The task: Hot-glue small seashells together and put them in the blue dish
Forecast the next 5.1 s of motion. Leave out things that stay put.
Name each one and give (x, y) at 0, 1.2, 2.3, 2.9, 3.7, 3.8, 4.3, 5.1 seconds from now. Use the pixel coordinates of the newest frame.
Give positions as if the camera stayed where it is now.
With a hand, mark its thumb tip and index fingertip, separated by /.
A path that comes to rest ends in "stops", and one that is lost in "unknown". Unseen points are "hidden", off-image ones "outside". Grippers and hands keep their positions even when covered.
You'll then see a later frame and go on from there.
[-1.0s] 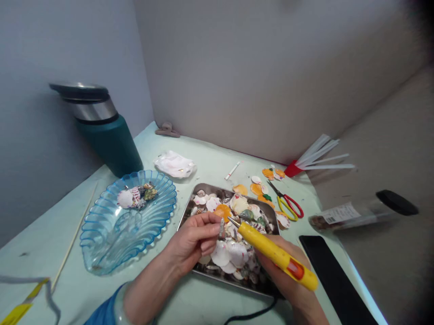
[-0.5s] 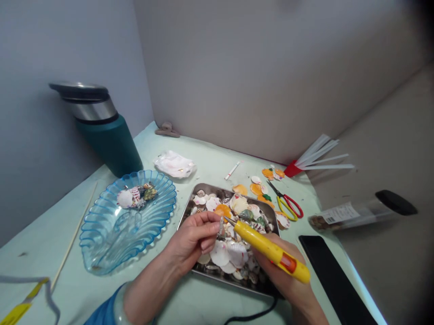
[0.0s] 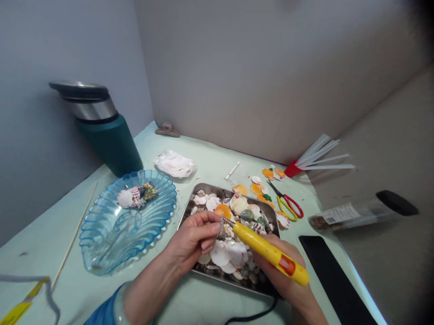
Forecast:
yellow hot glue gun: (271, 253) (266, 263) (261, 262) (263, 258) (277, 243) (277, 243) (262, 247) (266, 247)
right hand: (254, 251)/(253, 251) (262, 268)/(250, 250) (258, 257)/(248, 247) (260, 256)/(252, 245) (260, 245)/(260, 245) (258, 246)/(259, 250) (251, 251)/(249, 249) (252, 249)/(253, 253)

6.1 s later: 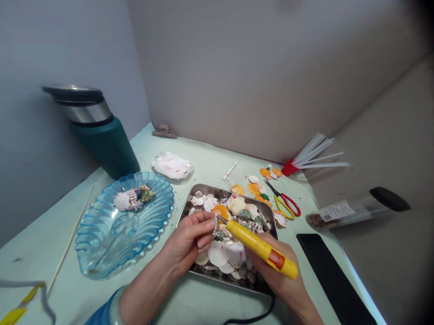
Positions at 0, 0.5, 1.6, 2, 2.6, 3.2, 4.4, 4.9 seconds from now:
yellow hot glue gun: (262, 248) (259, 252) (260, 247) (267, 243) (271, 219) (274, 222) (261, 255) (259, 257)
small silver metal clip: (216, 223) (214, 220) (214, 221) (212, 219) (213, 220) (208, 217) stops
left hand: (220, 223)/(217, 221) (218, 223)/(216, 220) (217, 223)/(216, 220) (214, 225)/(216, 223) (214, 225)/(212, 224) (210, 222)/(212, 217) stops
right hand: (249, 250)/(248, 251) (247, 253)/(246, 254) (246, 252)/(248, 257) (250, 247)/(252, 250) (265, 222)/(269, 220) (264, 231)/(266, 228) (250, 259)/(248, 249) (248, 262)/(246, 254)

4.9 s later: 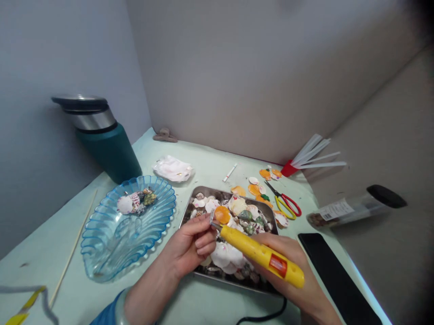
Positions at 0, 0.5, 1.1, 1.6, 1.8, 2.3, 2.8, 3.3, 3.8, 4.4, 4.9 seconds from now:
small silver metal clip: (212, 218) (212, 217) (215, 219) (217, 222) (218, 222) (218, 222) (218, 222) (217, 222) (216, 222) (217, 224) (217, 226)
right hand: (250, 261)/(248, 253) (251, 255)/(252, 249) (253, 259)/(251, 251) (255, 255)/(252, 247) (254, 254)/(253, 248) (254, 252)/(252, 247) (254, 254)/(253, 250) (254, 257)/(251, 250) (255, 255)/(254, 251) (255, 254)/(253, 250) (253, 253)/(251, 247)

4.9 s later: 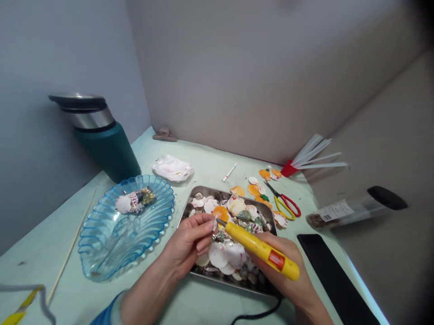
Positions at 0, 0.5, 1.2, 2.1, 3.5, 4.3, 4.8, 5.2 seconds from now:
yellow hot glue gun: (261, 250) (260, 252) (260, 255) (243, 261) (237, 271) stops
small silver metal clip: (215, 227) (214, 225) (214, 222) (213, 223) (219, 228) (231, 240) hidden hidden
green and white spiral seashell: hidden hidden hidden hidden (233, 243) (233, 250) (234, 256) (236, 257)
left hand: (218, 224)/(217, 222) (216, 226)/(218, 222) (216, 224)/(216, 221) (217, 225)/(217, 224) (221, 225)/(216, 226) (225, 239)/(229, 243) (227, 246)/(236, 248) (226, 246)/(237, 249)
right hand: (250, 254)/(249, 248) (248, 256)/(248, 251) (249, 261)/(248, 256) (261, 267)/(243, 245) (242, 246)/(233, 235) (239, 256)/(230, 244) (242, 260)/(230, 246) (243, 261)/(232, 246)

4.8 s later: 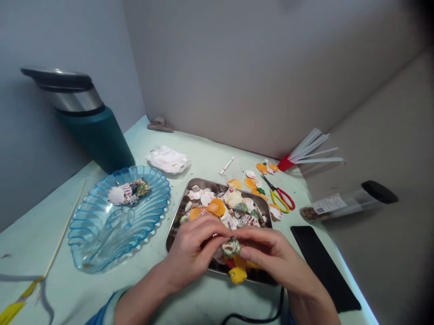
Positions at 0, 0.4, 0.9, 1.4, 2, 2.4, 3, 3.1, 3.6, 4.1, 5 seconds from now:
yellow hot glue gun: (238, 266) (238, 266) (238, 266) (238, 266) (235, 259) (257, 236) (256, 235) (255, 234) (252, 235) (247, 239) (242, 245)
green and white spiral seashell: (231, 247) (233, 248) (238, 232) (227, 225) (214, 212) (209, 209) (207, 203) (207, 203) (209, 204) stops
left hand: (224, 237)/(233, 240) (224, 238)/(234, 240) (226, 238)/(224, 224) (230, 234)/(223, 218) (214, 214)/(217, 203) (210, 210)/(212, 199) (209, 209)/(207, 199) (209, 209)/(206, 199) (210, 210)/(208, 201) stops
right hand: (239, 251)/(227, 238) (240, 252)/(229, 238) (246, 237)/(240, 224) (236, 233)/(234, 222) (251, 266)/(245, 249) (260, 250)/(255, 230) (242, 248)/(238, 236) (240, 247)/(238, 234) (237, 244)/(236, 236) (234, 245)/(236, 247) (232, 253)/(230, 241)

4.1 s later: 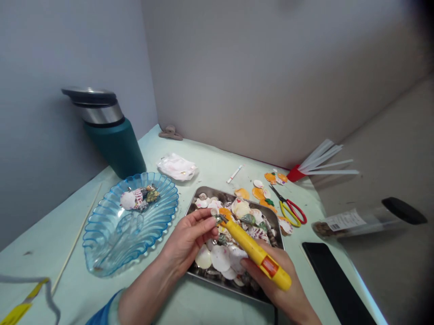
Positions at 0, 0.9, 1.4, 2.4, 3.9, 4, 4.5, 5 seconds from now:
yellow hot glue gun: (257, 254) (251, 260) (251, 262) (255, 263) (256, 263) (256, 263) (256, 264) (254, 267)
right hand: (242, 259)/(244, 262) (240, 267)/(238, 254) (241, 270)/(239, 264) (245, 268)/(242, 259) (248, 269)/(244, 255) (248, 268)/(244, 256) (246, 268)/(242, 256) (245, 268)/(240, 254)

